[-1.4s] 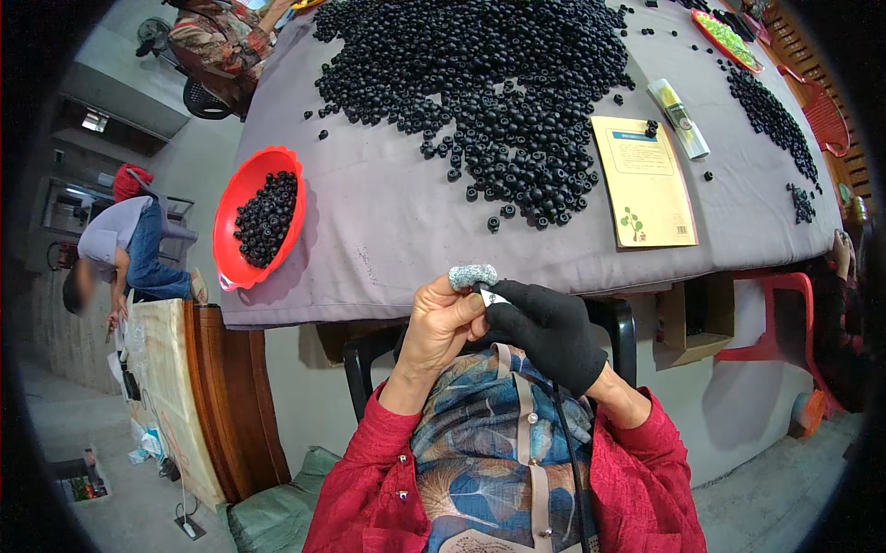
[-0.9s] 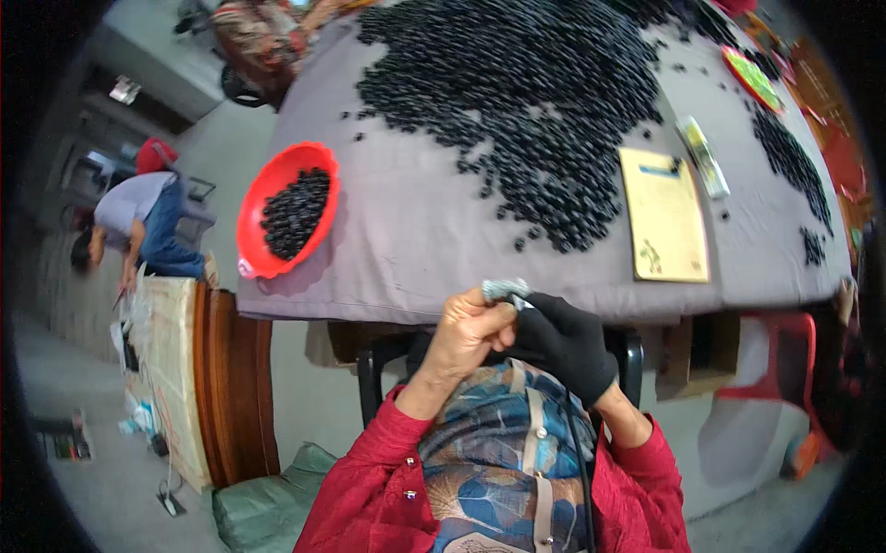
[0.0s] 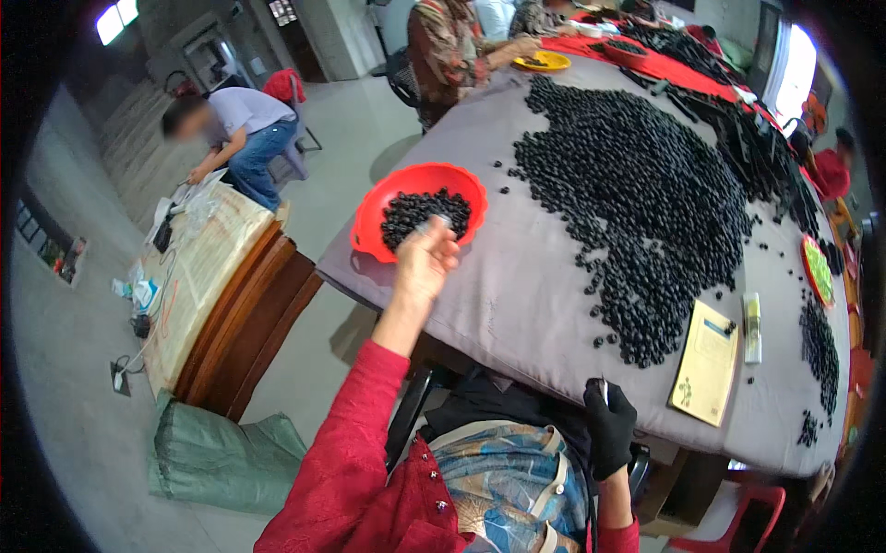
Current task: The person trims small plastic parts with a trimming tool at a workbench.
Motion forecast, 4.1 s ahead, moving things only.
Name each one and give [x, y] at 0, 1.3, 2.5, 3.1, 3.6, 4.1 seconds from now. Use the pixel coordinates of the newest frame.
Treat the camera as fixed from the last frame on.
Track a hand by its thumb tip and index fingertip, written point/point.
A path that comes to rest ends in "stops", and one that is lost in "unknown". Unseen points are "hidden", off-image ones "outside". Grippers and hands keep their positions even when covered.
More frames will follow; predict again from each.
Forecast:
small metal trimming knife: [604, 391] [616, 385] [585, 392] stops
small black plastic part: [598, 341] [601, 372] [589, 376] stops
left hand: [433, 219]/[440, 228] [592, 371]/[599, 374] [579, 377]/[591, 372] stops
right hand: [591, 392]/[590, 386] [599, 386]/[605, 369] [580, 408]/[592, 381] stops

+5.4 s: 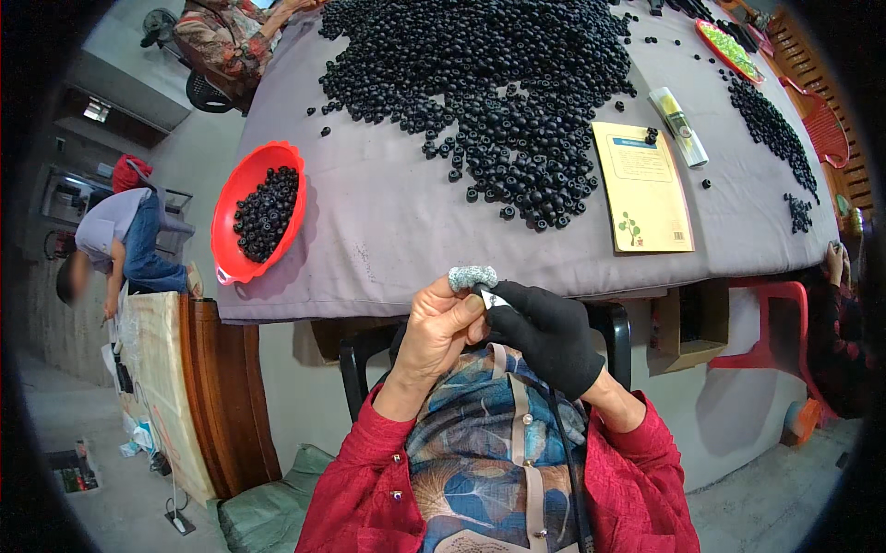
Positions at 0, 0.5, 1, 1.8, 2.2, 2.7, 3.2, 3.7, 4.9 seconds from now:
small metal trimming knife: [493, 299] [496, 303] [526, 281] [527, 277] [529, 276] [543, 272] [522, 288] [494, 298] [491, 298]
small black plastic part: [479, 289] [481, 288] [497, 293] hidden hidden hidden hidden hidden hidden
small black plastic part: [507, 213] [507, 213] [507, 213] [507, 213] [507, 213] [508, 211] [491, 269] [480, 284] [478, 287]
left hand: [479, 296]/[488, 277] [479, 294]/[488, 276] [501, 305]/[509, 293] [249, 212]/[260, 209] [458, 222]/[462, 221] [505, 219]/[505, 200] [492, 275]/[499, 262] [480, 291]/[488, 272] [475, 291]/[485, 274]
right hand: [498, 321]/[496, 290] [497, 321]/[495, 292] [500, 312]/[489, 281] [510, 284]/[504, 277] [509, 286]/[505, 274] [523, 279]/[518, 266] [511, 301]/[510, 271] [498, 322]/[496, 284] [497, 319]/[491, 288]

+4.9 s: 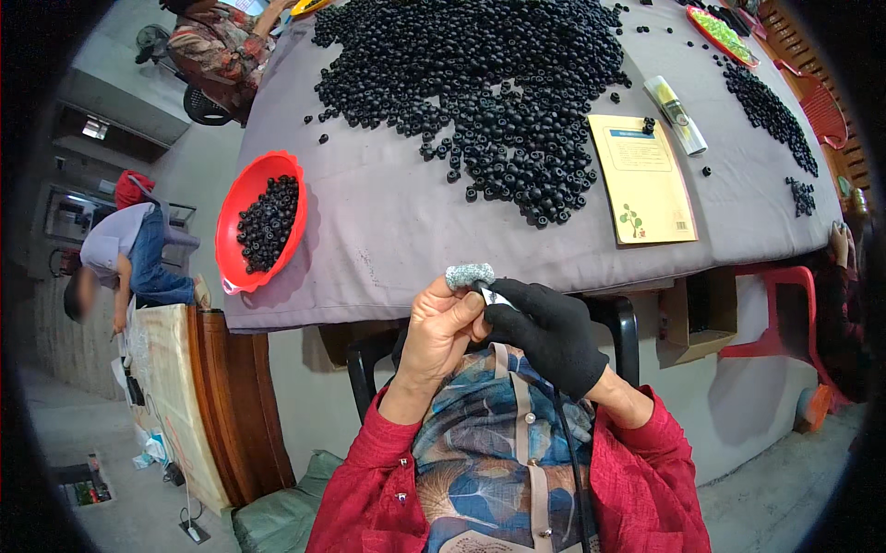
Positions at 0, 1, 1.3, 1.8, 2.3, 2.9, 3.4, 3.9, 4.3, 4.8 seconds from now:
small metal trimming knife: [493, 297] [492, 299] [491, 298] [496, 291] [520, 281] [509, 296] [494, 305] [492, 300] [491, 297] [495, 290]

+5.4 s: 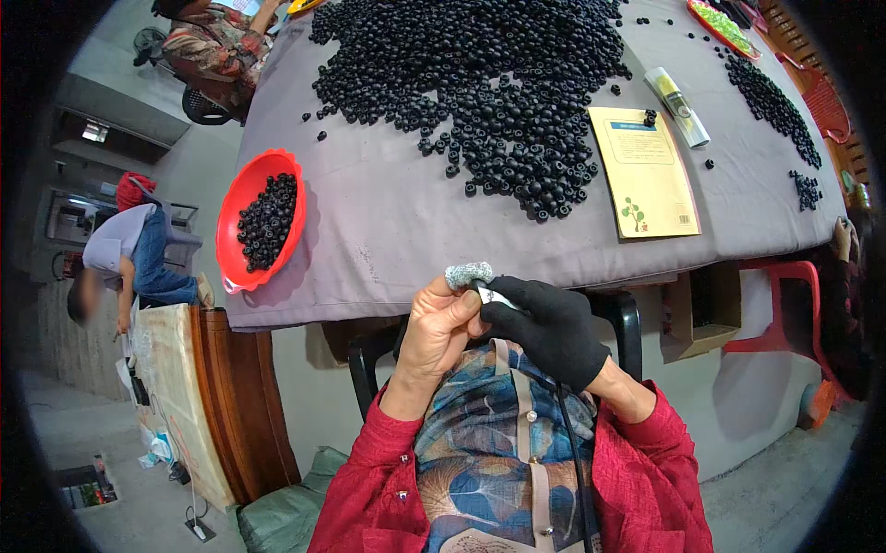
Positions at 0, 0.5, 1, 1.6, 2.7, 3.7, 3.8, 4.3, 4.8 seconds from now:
small metal trimming knife: [491, 296] [491, 295] [490, 294] [494, 290] [524, 274] [545, 258] [553, 255] [568, 246] [566, 247]
left hand: [472, 291]/[482, 270] [472, 291]/[483, 273] [473, 294]/[482, 275] [476, 294]/[485, 279] [481, 292]/[491, 280] [494, 223]/[498, 212] [525, 222]/[526, 207] [541, 219]/[535, 209] [531, 216]/[525, 213]
right hand: [496, 317]/[491, 283] [497, 316]/[490, 284] [499, 313]/[489, 287] [498, 307]/[491, 291] [500, 290]/[492, 278] [524, 267]/[516, 262] [534, 263]/[526, 258] [546, 244]/[536, 246] [543, 247]/[534, 243]

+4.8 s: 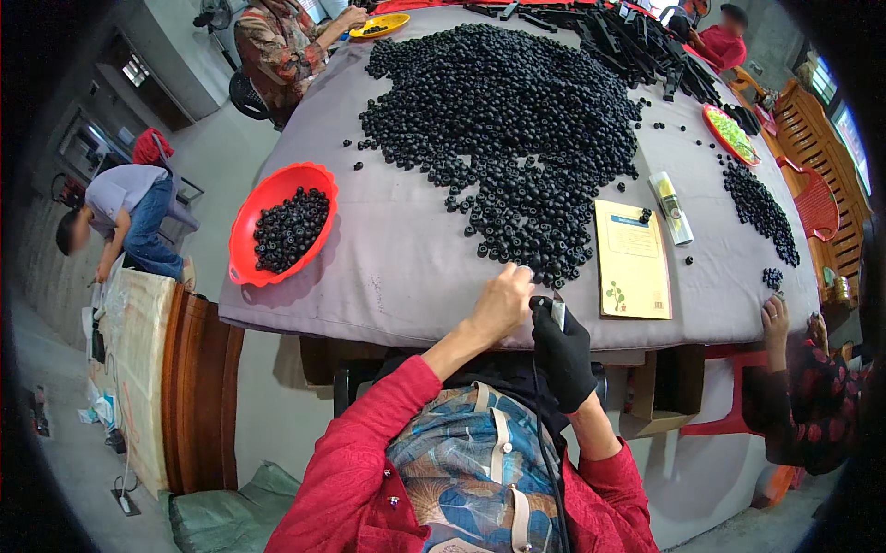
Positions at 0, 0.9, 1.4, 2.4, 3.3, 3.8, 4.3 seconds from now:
small metal trimming knife: [558, 312] [530, 317] [522, 316] [493, 344] stops
small black plastic part: hidden [506, 321] [489, 322] [483, 331] stops
left hand: [532, 282]/[527, 279] [511, 331]/[514, 320] [492, 332]/[495, 317] [482, 338]/[491, 323] [482, 337]/[491, 324] [483, 340]/[492, 327] [477, 333]/[488, 322]
right hand: [540, 309]/[532, 305] [521, 321]/[504, 325] [519, 332]/[515, 312] [495, 362]/[495, 332] stops

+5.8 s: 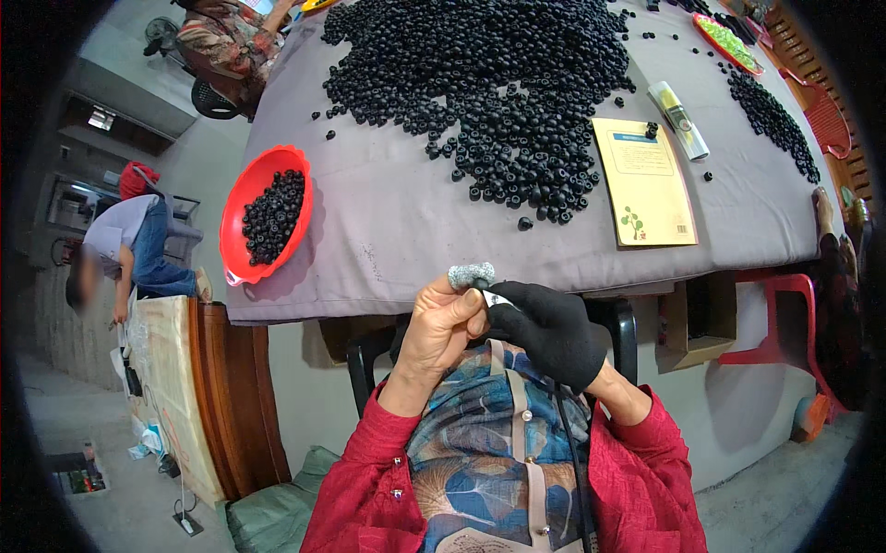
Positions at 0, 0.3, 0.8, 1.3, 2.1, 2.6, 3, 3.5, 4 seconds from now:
small metal trimming knife: [494, 299] [493, 299] [497, 289] [514, 285] [525, 278] [526, 268] [534, 271] [514, 280] [504, 290]
small black plastic part: [525, 223] [525, 223] [525, 223] [525, 223] [522, 227] [508, 235] [511, 269] [490, 269] [486, 277]
left hand: [474, 293]/[485, 278] [474, 289]/[481, 275] [477, 293]/[487, 278] [319, 235]/[322, 227] [529, 236]/[527, 222] [510, 241]/[516, 231] [503, 269]/[514, 263] [491, 274]/[495, 255] [489, 283]/[499, 265]
right hand: [499, 317]/[493, 294] [498, 317]/[493, 292] [499, 310]/[494, 288] [515, 297]/[514, 277] [527, 294]/[525, 272] [529, 283]/[526, 266] [523, 283]/[525, 258] [510, 297]/[507, 271] [502, 311]/[500, 275]

